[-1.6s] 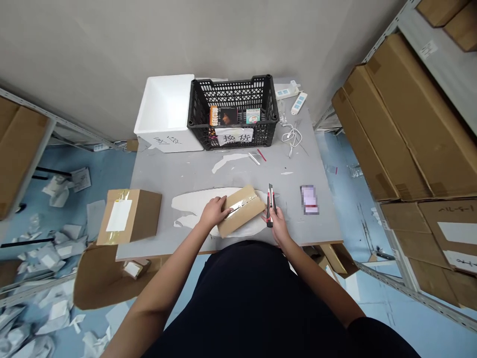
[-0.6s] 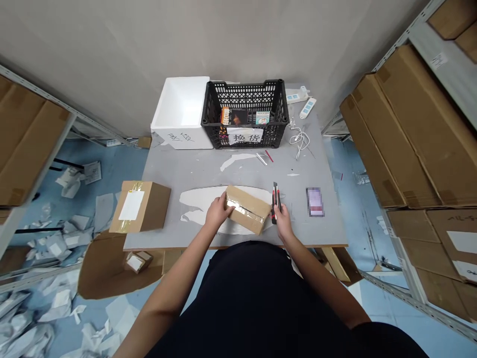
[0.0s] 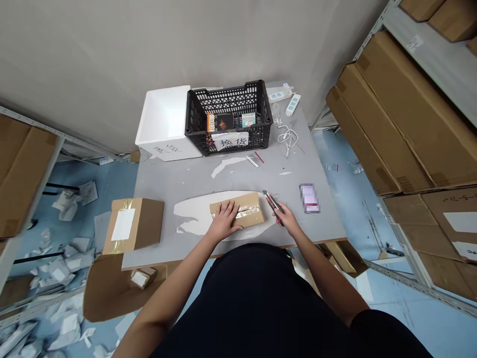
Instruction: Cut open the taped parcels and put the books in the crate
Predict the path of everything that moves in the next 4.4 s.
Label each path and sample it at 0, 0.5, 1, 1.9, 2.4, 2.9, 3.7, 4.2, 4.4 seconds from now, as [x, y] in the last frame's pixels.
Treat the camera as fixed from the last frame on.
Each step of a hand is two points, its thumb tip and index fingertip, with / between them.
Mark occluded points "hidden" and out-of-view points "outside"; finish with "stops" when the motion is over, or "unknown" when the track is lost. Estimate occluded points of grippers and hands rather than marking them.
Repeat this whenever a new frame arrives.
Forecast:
red and black utility knife: [274, 206] [280, 208] [281, 210] [280, 215] [282, 220] [279, 210] [281, 221] [291, 217] [293, 211]
right hand: [274, 208]/[274, 202] [278, 216]/[275, 206] [280, 219]/[275, 209] [281, 226]/[277, 215] [284, 230]/[279, 220] [280, 219]/[277, 210] [283, 231]/[279, 219] [288, 224]/[289, 215] [289, 219]/[293, 212]

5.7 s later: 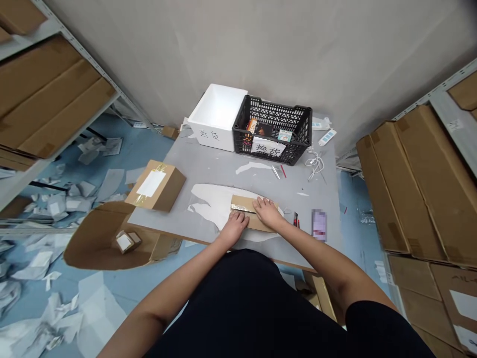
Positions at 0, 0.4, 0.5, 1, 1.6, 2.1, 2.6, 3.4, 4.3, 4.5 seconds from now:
white foam wrapping sheet: hidden [254, 207] [254, 207] [254, 207] [254, 207] [254, 207] [254, 207] [255, 206] [274, 215] [291, 223]
left hand: [243, 224]/[250, 218] [244, 224]/[248, 220] [244, 224]/[248, 216] [242, 227]/[245, 226] [245, 228]/[250, 223] [246, 219]/[244, 218] [230, 213]/[234, 206] [244, 211]/[247, 206] [249, 205]/[251, 205] [250, 209]/[250, 206]
right hand: [258, 212]/[253, 202] [259, 204]/[251, 199] [258, 201]/[252, 199] [258, 195]/[260, 189] [262, 192]/[258, 186] [262, 220]/[265, 221] [279, 219]/[279, 219] [268, 206]/[264, 206] [291, 223]/[294, 220] [321, 248]/[321, 242]

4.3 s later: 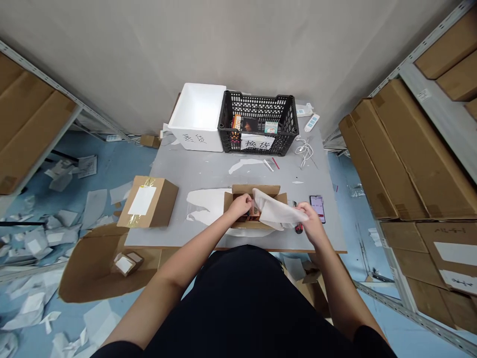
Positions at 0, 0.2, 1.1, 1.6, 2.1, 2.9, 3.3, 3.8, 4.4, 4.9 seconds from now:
white foam wrapping sheet: [278, 211] [295, 214] hidden hidden hidden hidden hidden hidden hidden hidden
peach illustrated book: [253, 211] [255, 208] [253, 208] [254, 208] [255, 208] [257, 198] [259, 203] [258, 204] [251, 211] [253, 202]
left hand: [250, 204]/[251, 203] [251, 207]/[251, 204] [247, 213]/[247, 204] [248, 209]/[249, 201] [249, 205]/[248, 203] [247, 189]/[249, 190] [257, 202]/[254, 190] [250, 204]/[250, 197] [254, 206]/[259, 204] [244, 204]/[244, 199]
right hand: [295, 214]/[297, 211] [325, 232]/[325, 227] [326, 263]/[323, 262] [258, 214]/[258, 210] [249, 201]/[251, 201] [276, 186]/[266, 189] [267, 195]/[254, 198] [270, 197]/[269, 196] [259, 202]/[252, 199] [266, 196]/[260, 195]

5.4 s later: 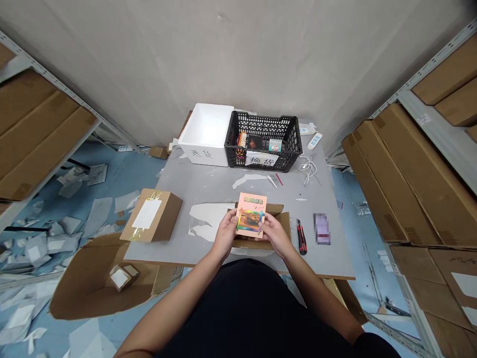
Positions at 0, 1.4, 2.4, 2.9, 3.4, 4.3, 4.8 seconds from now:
peach illustrated book: [251, 216] [274, 144] stops
peach illustrated book: [259, 238] [259, 238] [261, 240] [261, 243] [263, 237] [265, 218] [259, 227]
left hand: [240, 216]/[241, 210] [252, 184]/[254, 186] [257, 237]/[257, 229] [262, 238]/[259, 236] [260, 229]/[258, 224] [261, 233]/[254, 209] [260, 233]/[262, 224]
right hand: [260, 223]/[257, 214] [279, 177]/[274, 175] [255, 235]/[259, 231] [250, 236]/[259, 239] [255, 227]/[259, 227] [281, 222]/[275, 215] [267, 234]/[271, 216]

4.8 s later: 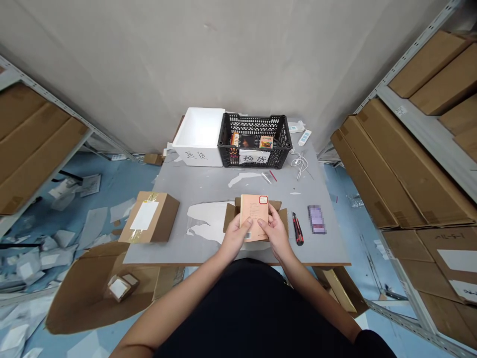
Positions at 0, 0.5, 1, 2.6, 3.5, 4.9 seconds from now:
small taped cardboard box: [256, 220] [256, 220] [256, 220] [256, 220] [252, 226] [298, 333]
peach illustrated book: [254, 218] [254, 218] [256, 215] [264, 141] stops
left hand: [253, 219]/[255, 212] [251, 216]/[252, 206] [249, 213]/[253, 209] [255, 132]/[256, 129] [229, 212]/[220, 208] outside/[327, 352]
right hand: [260, 219]/[263, 205] [258, 222]/[255, 211] [265, 210]/[267, 201] [280, 134]/[279, 132] [287, 219]/[294, 210] outside

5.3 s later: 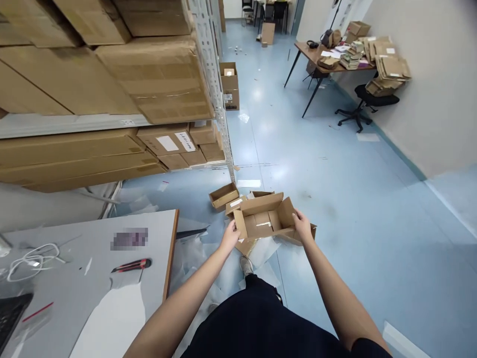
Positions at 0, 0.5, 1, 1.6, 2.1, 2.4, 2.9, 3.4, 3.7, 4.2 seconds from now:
small taped cardboard box: [265, 218] [267, 206] [267, 206] [267, 206] hidden hidden hidden hidden hidden hidden
left hand: [243, 230]/[241, 219] [226, 243]/[224, 238] [173, 295]/[173, 290] outside outside outside outside outside outside outside
right hand: [293, 214]/[291, 208] [296, 229]/[294, 224] [250, 238]/[246, 235] outside outside outside outside outside outside/[87, 354] outside

